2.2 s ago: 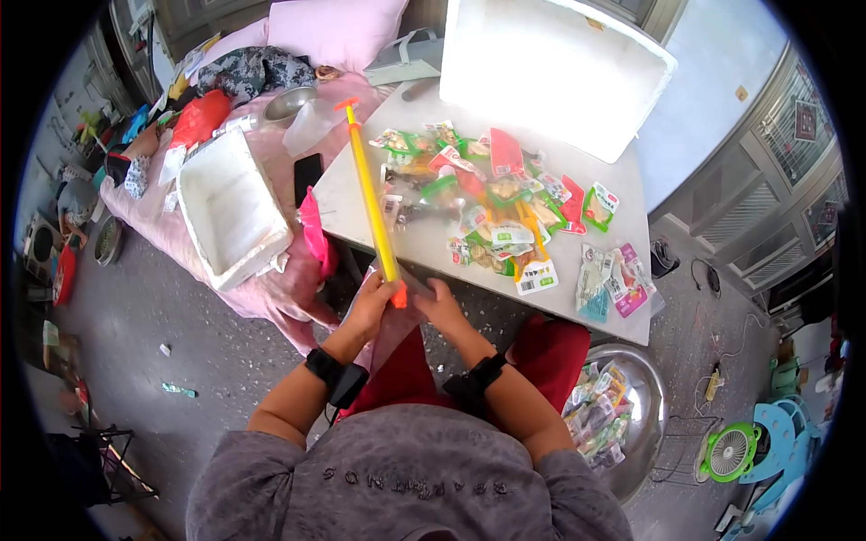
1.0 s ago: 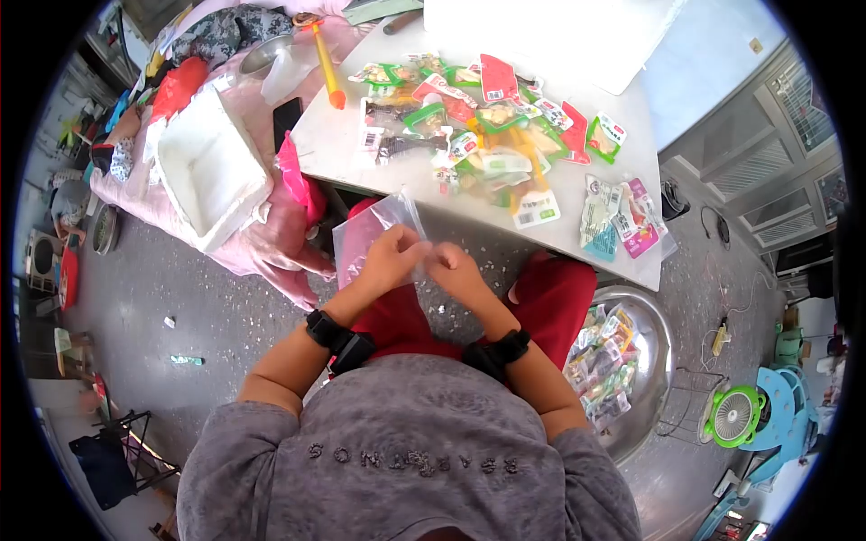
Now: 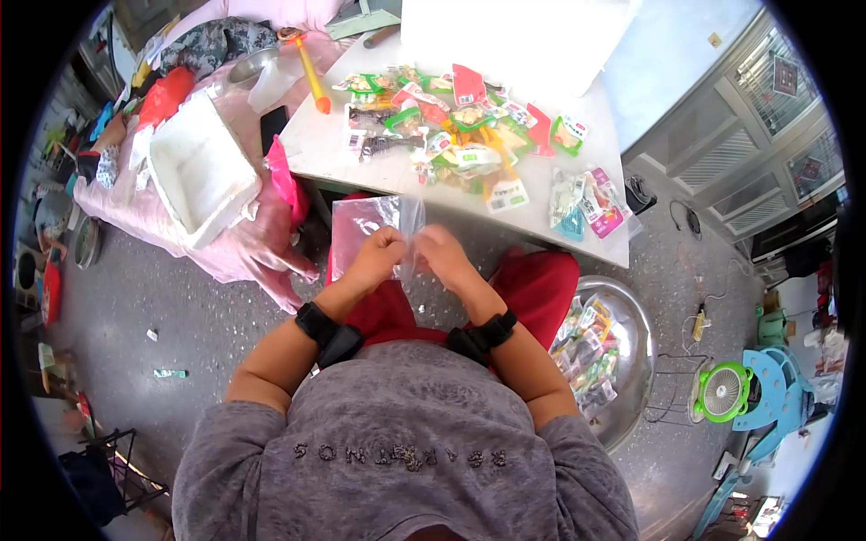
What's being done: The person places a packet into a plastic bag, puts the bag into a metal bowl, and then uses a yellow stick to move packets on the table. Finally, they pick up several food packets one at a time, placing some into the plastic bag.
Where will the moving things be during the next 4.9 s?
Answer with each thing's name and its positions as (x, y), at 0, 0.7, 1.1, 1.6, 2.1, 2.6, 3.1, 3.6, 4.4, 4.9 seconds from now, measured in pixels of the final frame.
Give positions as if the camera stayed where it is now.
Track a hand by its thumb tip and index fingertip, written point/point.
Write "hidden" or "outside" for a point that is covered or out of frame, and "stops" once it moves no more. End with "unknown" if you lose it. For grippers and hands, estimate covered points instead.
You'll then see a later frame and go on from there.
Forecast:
clear plastic zip bag: (372, 233) (307, 164) (362, 145) (371, 165) (371, 168) (367, 163) (376, 155) (380, 155) (379, 165) (371, 162)
green snack packet with white label: (474, 158) (474, 158) (474, 151) (472, 169) (435, 187) (415, 170) (413, 158) (392, 164) (391, 168) (378, 164)
left hand: (402, 248)/(404, 248) (313, 182)/(313, 174) (375, 165)/(372, 164) (412, 183)/(410, 171) (412, 190)/(411, 178) (408, 177)/(405, 177) (413, 177)/(412, 167) (408, 177)/(406, 170) (414, 185)/(415, 182) (409, 184)/(410, 175)
right hand: (415, 236)/(414, 242) (410, 193)/(419, 183) (448, 173)/(450, 175) (484, 163)/(490, 154) (449, 188)/(451, 184) (430, 182)/(426, 177) (423, 173)/(419, 164) (415, 173)/(410, 177) (436, 198)/(438, 192) (416, 181)/(416, 173)

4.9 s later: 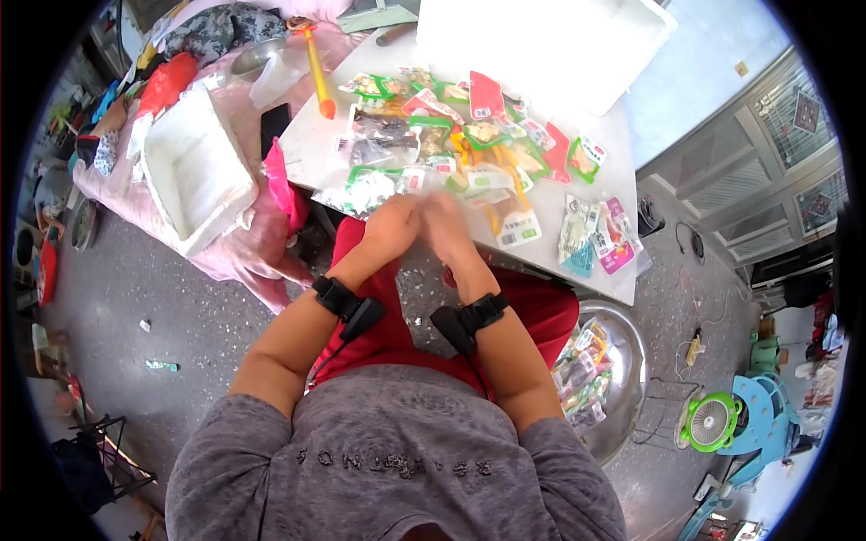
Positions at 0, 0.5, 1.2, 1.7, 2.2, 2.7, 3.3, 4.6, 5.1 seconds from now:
clear plastic zip bag: (375, 183) (372, 181) (366, 181) (370, 185) (368, 185) (387, 175) (387, 171) (454, 195) (442, 183)
green snack packet with white label: (383, 183) (376, 185) (369, 185) (374, 186) (371, 188) (373, 179) (369, 183) hidden (410, 169)
green snack packet with white label: (433, 139) (433, 139) (436, 142) (455, 220) (449, 232) (428, 187) (416, 174) hidden (437, 169)
left hand: (416, 210)/(417, 200) (401, 207)/(402, 203) (402, 214)/(401, 206) (411, 207)/(410, 201) (410, 211)/(412, 205) (425, 217)/(429, 208) (427, 209)/(430, 204) (467, 147)/(483, 129) (456, 97)/(455, 103)
right hand: (424, 207)/(423, 198) (444, 171)/(448, 164) (458, 159)/(460, 156) (504, 221)/(492, 207) (483, 222)/(474, 211) (431, 210)/(426, 203) (431, 188)/(424, 183) (479, 227)/(477, 220) (497, 226)/(495, 221)

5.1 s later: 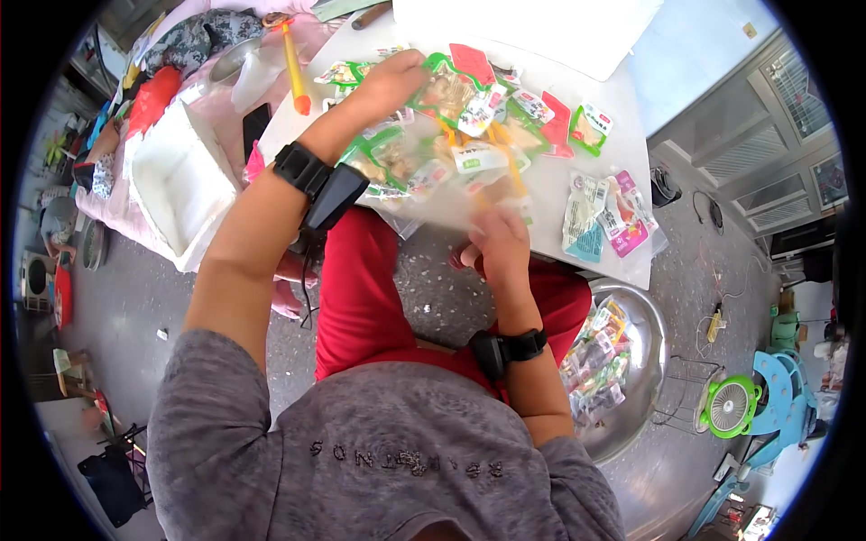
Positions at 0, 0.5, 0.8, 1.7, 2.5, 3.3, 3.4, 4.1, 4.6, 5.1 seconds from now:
clear plastic zip bag: (419, 173) (386, 167) (390, 169) (386, 172) (388, 175) (390, 181) (391, 181) (389, 182) (388, 179) (382, 180)
green snack packet with white label: (382, 162) (357, 168) (357, 169) (355, 172) (358, 177) (360, 188) (359, 188) (357, 187) (355, 184) (349, 187)
green snack packet with white label: (410, 160) (390, 155) (400, 161) (392, 161) (396, 164) (396, 172) (396, 172) (392, 172) (392, 171) (382, 169)
green snack packet with white label: (457, 95) (445, 219) (481, 216) (463, 231) (460, 225) (467, 230) (466, 227) (468, 227) (458, 224) (437, 206)
left hand: (424, 76)/(425, 82) (413, 188)/(424, 185) (418, 219)/(410, 200) (453, 217)/(461, 204) (421, 216)/(417, 213) (422, 223)/(417, 223) (424, 224)/(418, 224) (420, 224)/(421, 216) stops
right hand: (487, 215)/(486, 209) (489, 217)/(475, 204) (514, 226)/(506, 210) (472, 255)/(474, 238) (483, 245)/(475, 230) (499, 251)/(488, 231) (495, 243)/(486, 226) (499, 244)/(490, 226) (475, 238)/(470, 224) (452, 210)/(449, 194)

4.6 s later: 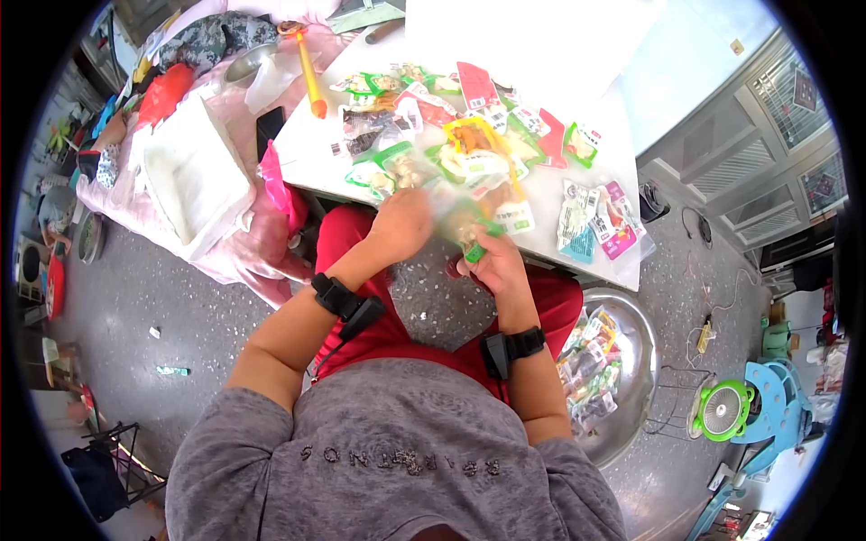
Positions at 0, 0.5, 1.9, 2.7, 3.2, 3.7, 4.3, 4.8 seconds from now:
clear plastic zip bag: (403, 176) (399, 174) (410, 185) (466, 244) (492, 303) (686, 361) (580, 387) (580, 359)
green snack packet with white label: (374, 179) (370, 179) (373, 176) (440, 261) hidden hidden hidden hidden
green snack packet with white label: (464, 220) (447, 203) (420, 187) (459, 241) hidden hidden hidden hidden
left hand: (427, 217)/(426, 210) (426, 218)/(429, 207) (399, 231)/(411, 218) (414, 197)/(428, 198) (459, 266)/(465, 268) (438, 255)/(440, 259) (419, 268)/(418, 271) (411, 269)/(409, 274)
right hand: (479, 234)/(474, 222) (459, 208)/(456, 194) (447, 219)/(443, 213) (496, 238)/(492, 230) (503, 308)/(505, 302) (644, 363)/(642, 359) (590, 398)/(587, 400) (601, 348)/(600, 346)

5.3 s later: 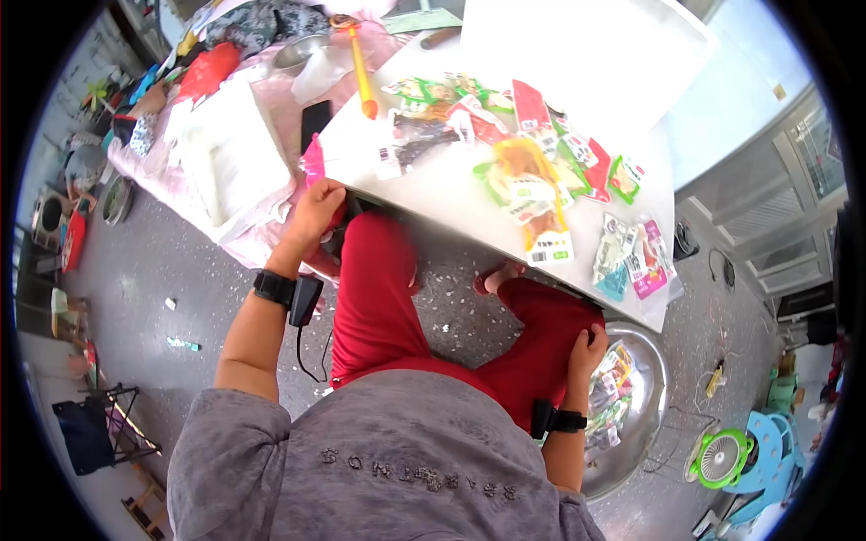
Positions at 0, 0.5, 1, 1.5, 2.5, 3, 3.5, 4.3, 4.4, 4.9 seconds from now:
clear plastic zip bag: hidden hidden (242, 157) (268, 168) (406, 262) (407, 255) (411, 240) (430, 178) (431, 178) (442, 181)
green packet with pale contents: (498, 183) (498, 183) (498, 183) (498, 183) (498, 183) (498, 183) (498, 183) (506, 184) (507, 183) (532, 221)
left hand: (340, 192)/(341, 193) (247, 176)/(237, 163) (252, 172)/(252, 174) (275, 180)/(278, 186) (443, 281)/(445, 284) (440, 277)/(438, 267) (388, 224)/(393, 212) (467, 207)/(466, 203) stops
right hand: (586, 332)/(592, 326) (582, 331)/(588, 326) (582, 330)/(587, 324) (593, 318)/(600, 312) (445, 278)/(443, 279) (445, 269)/(442, 274) (444, 242)/(439, 244) (527, 210)/(528, 208) (524, 205)/(524, 204) (551, 248)/(554, 236)

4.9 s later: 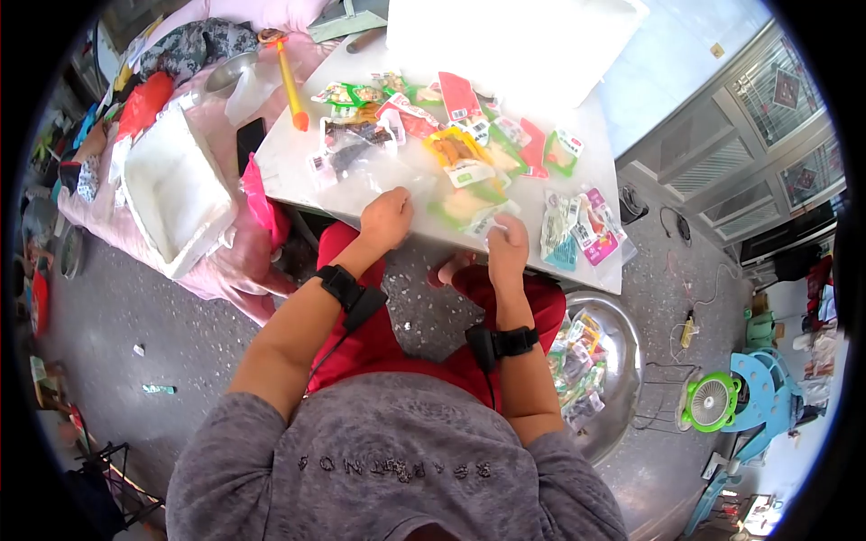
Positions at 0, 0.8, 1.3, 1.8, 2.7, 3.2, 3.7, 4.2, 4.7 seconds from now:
clear plastic zip bag: (377, 181) (383, 184) (381, 183) (386, 188) (407, 183) (408, 182) (405, 183) (409, 185) (411, 195)
green packet with pale contents: (472, 207) (462, 221) (460, 222) (445, 235) (411, 179) (408, 179) (404, 179) (408, 181) (411, 186)
green packet with pale contents: (505, 150) (505, 150) (505, 150) (505, 150) (505, 150) (505, 150) (503, 143) (521, 165) (475, 200)
left hand: (407, 203)/(405, 200) (422, 210)/(419, 208) (419, 206)/(418, 204) (422, 217)/(421, 212) (430, 218)/(427, 216) (427, 223)/(425, 218) (426, 223)/(428, 216) (428, 225)/(427, 217) (473, 247)/(472, 224)
right hand: (494, 230)/(495, 217) (489, 235)/(498, 225) (487, 237)/(495, 226) (471, 254)/(469, 245) (440, 212)/(438, 205) (540, 186)/(543, 181) (514, 159)/(516, 159) (550, 190)/(550, 188) (489, 233)/(484, 225)

